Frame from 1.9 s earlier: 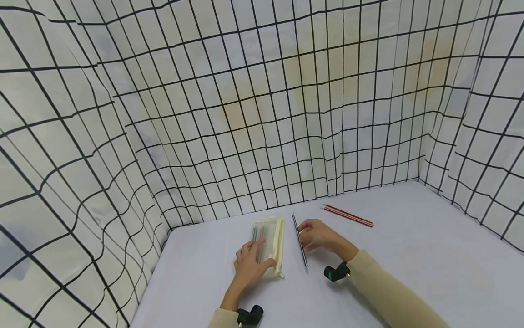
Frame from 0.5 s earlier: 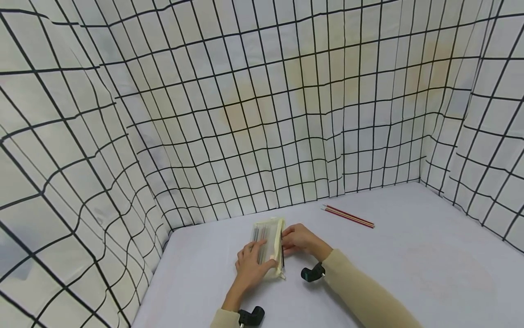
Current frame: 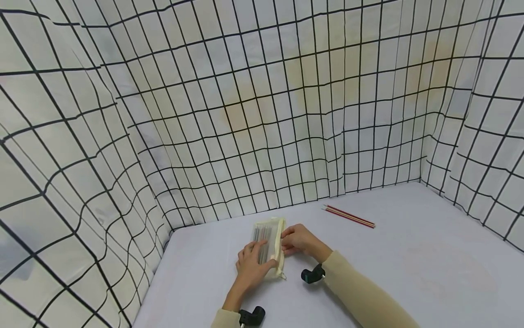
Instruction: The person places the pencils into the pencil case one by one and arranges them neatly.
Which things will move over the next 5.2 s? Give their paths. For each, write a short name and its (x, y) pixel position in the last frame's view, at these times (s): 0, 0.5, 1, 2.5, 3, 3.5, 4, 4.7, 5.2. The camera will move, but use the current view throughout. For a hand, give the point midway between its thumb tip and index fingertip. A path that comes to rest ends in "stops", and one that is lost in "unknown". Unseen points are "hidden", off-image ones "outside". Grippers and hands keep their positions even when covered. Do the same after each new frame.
red pencil: (350, 219) (350, 219) (350, 219) (350, 219) (348, 220) (348, 223) (346, 225) (344, 224) (338, 222)
right hand: (271, 239) (288, 225) (310, 214) (335, 216) (336, 219) (336, 223) (335, 225) (330, 223) (324, 218)

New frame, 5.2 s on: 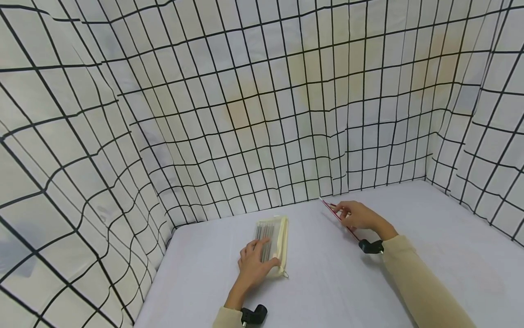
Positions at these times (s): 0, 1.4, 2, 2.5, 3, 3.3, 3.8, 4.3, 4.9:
red pencil: (341, 220) (330, 226) (323, 231) (315, 237) (308, 241) (304, 244) (297, 247) (289, 249) (283, 250)
right hand: (326, 217) (315, 216) (309, 223) (302, 229) (296, 233) (291, 237) (285, 239) (276, 237) (270, 237)

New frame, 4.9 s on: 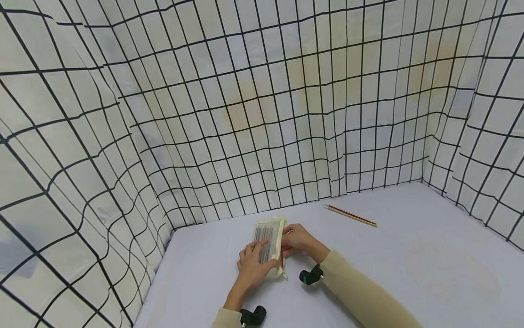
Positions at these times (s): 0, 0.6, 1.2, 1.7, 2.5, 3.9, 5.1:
right hand: (269, 238) (276, 237) (306, 215) (326, 213) (338, 216) (341, 222) (339, 222)

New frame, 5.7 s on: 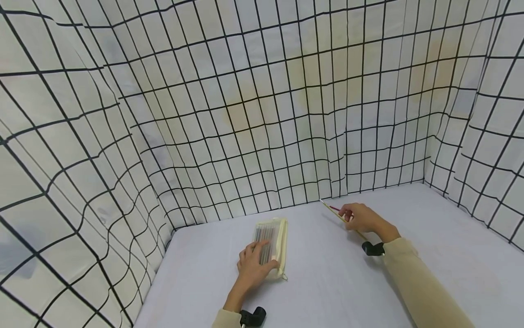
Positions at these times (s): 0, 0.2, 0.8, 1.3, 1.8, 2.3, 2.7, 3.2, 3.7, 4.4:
pale yellow pencil: (346, 222) (344, 221) (338, 222) (330, 223) (325, 225) (321, 228) (314, 235) (305, 242) (296, 248) (288, 251)
right hand: (333, 222) (331, 221) (324, 220) (318, 220) (313, 220) (309, 221) (302, 228) (293, 236) (285, 242) (274, 240)

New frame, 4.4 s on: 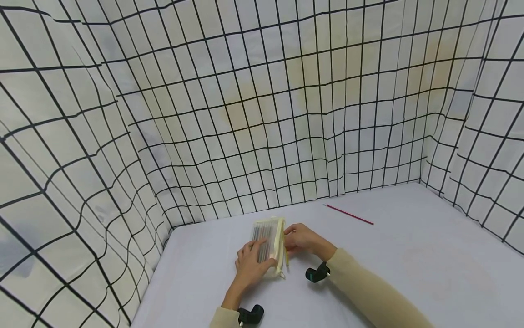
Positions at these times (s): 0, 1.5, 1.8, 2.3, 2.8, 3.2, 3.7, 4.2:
right hand: (273, 239) (292, 223) (310, 213) (327, 208) (337, 211) (339, 214) (342, 217) (344, 218)

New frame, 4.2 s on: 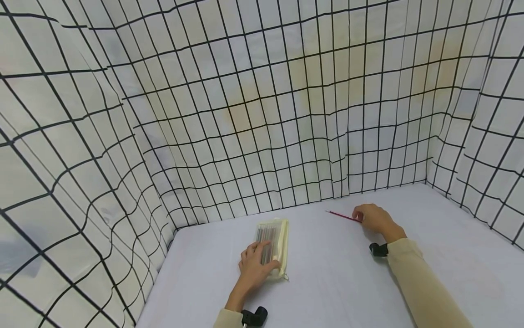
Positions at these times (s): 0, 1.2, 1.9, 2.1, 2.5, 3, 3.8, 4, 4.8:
dark red pencil: (354, 219) (346, 222) (339, 221) (338, 219) (334, 217) (331, 219) (322, 228) (320, 229) (310, 233)
right hand: (348, 220) (340, 224) (332, 223) (331, 221) (327, 221) (319, 221) (309, 224) (307, 223) (298, 228)

